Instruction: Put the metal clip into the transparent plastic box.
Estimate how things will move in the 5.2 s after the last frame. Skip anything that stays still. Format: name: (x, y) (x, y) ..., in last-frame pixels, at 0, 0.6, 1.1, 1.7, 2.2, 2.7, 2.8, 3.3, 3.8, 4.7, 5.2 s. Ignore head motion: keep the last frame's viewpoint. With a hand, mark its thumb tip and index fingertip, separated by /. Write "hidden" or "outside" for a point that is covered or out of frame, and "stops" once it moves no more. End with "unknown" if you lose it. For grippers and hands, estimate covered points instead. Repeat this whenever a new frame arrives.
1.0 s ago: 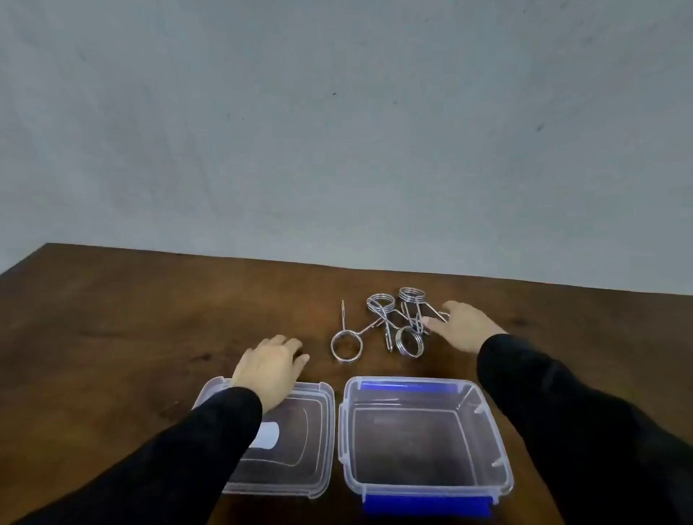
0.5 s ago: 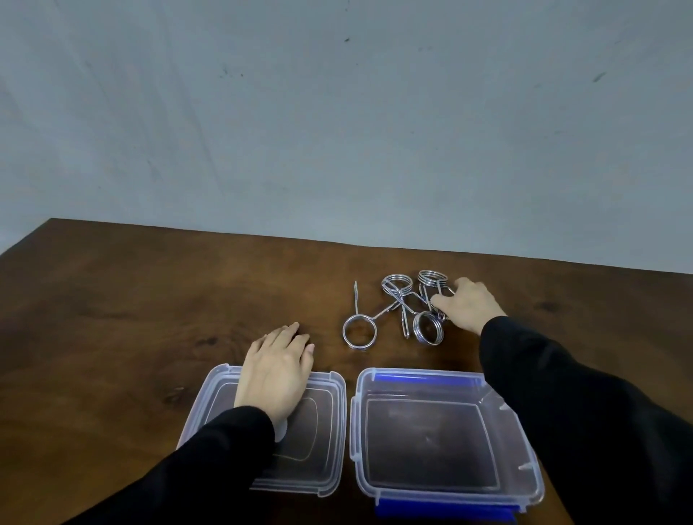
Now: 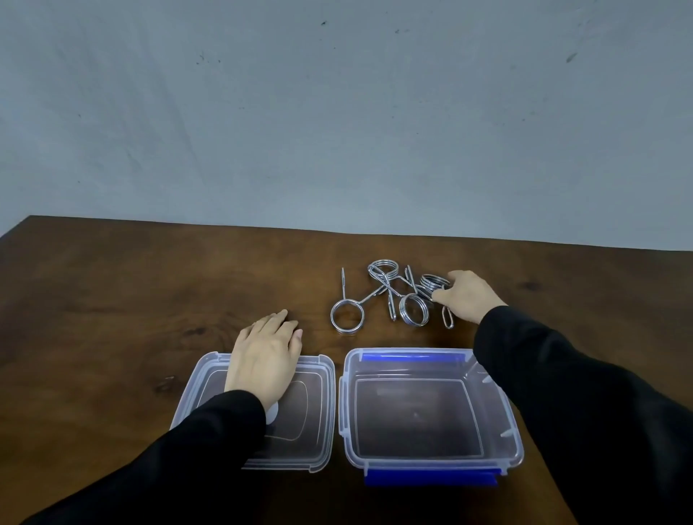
metal spring clip: (437, 293) (412, 404) (404, 417) (404, 417) (404, 417) (404, 417) (404, 417) (404, 417) (404, 417) hidden hidden
metal spring clip: (413, 300) (413, 300) (413, 300) (402, 298) (415, 354) (423, 410) (425, 412) (430, 415) stops
metal spring clip: (387, 279) (387, 279) (387, 279) (387, 279) (387, 279) (387, 279) (387, 279) (387, 279) (392, 281) (398, 402) (390, 404)
right hand: (435, 292)/(447, 282) (410, 411)/(381, 367) (391, 407)/(378, 377) (388, 312)/(411, 311) (425, 392)/(410, 344) (432, 435)/(413, 382) (433, 437)/(413, 382) (406, 319)/(423, 300) (388, 305)/(413, 287) (425, 431)/(399, 382) (412, 432)/(396, 372)

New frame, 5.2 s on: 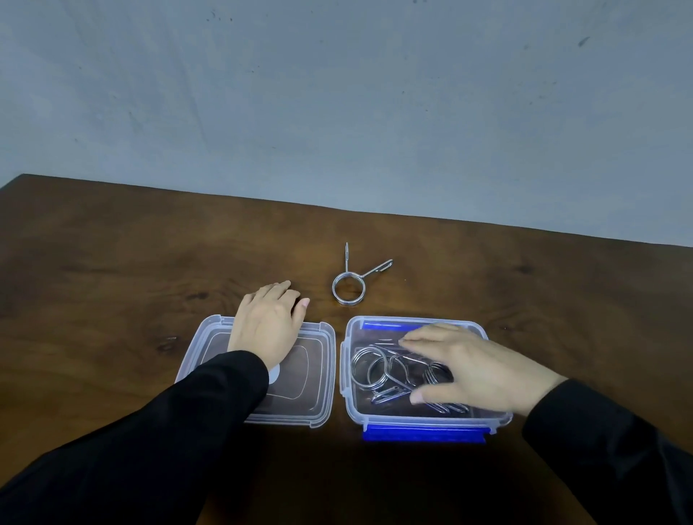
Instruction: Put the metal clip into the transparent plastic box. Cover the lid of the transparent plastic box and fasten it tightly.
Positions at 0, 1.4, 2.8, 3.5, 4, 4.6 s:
metal spring clip: (353, 277) (382, 261) (431, 363) (430, 369) hidden hidden
transparent plastic lid: (261, 370) (261, 370) (261, 370) (232, 384) (399, 371) (426, 370)
transparent plastic box with blue latches: (422, 377) (422, 377) (422, 377) (424, 382) (428, 425) (420, 388)
left hand: (298, 302)/(292, 303) (298, 302)/(292, 303) (309, 364)/(301, 366) (241, 434)/(252, 418) (411, 330)/(417, 334) (369, 336)/(380, 331)
right hand: (411, 391)/(396, 339) (390, 279)/(388, 265) (436, 372)/(434, 385) (410, 424)/(412, 428) (462, 421)/(479, 352) (504, 385)/(496, 371)

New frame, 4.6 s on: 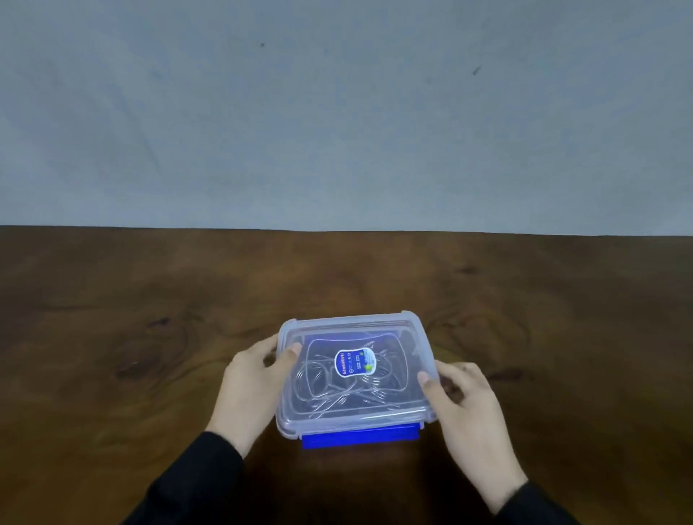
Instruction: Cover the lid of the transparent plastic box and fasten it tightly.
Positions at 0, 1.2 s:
left hand: (296, 340)/(307, 335) (337, 464)/(342, 401)
right hand: (423, 373)/(421, 363) (351, 321)/(367, 335)

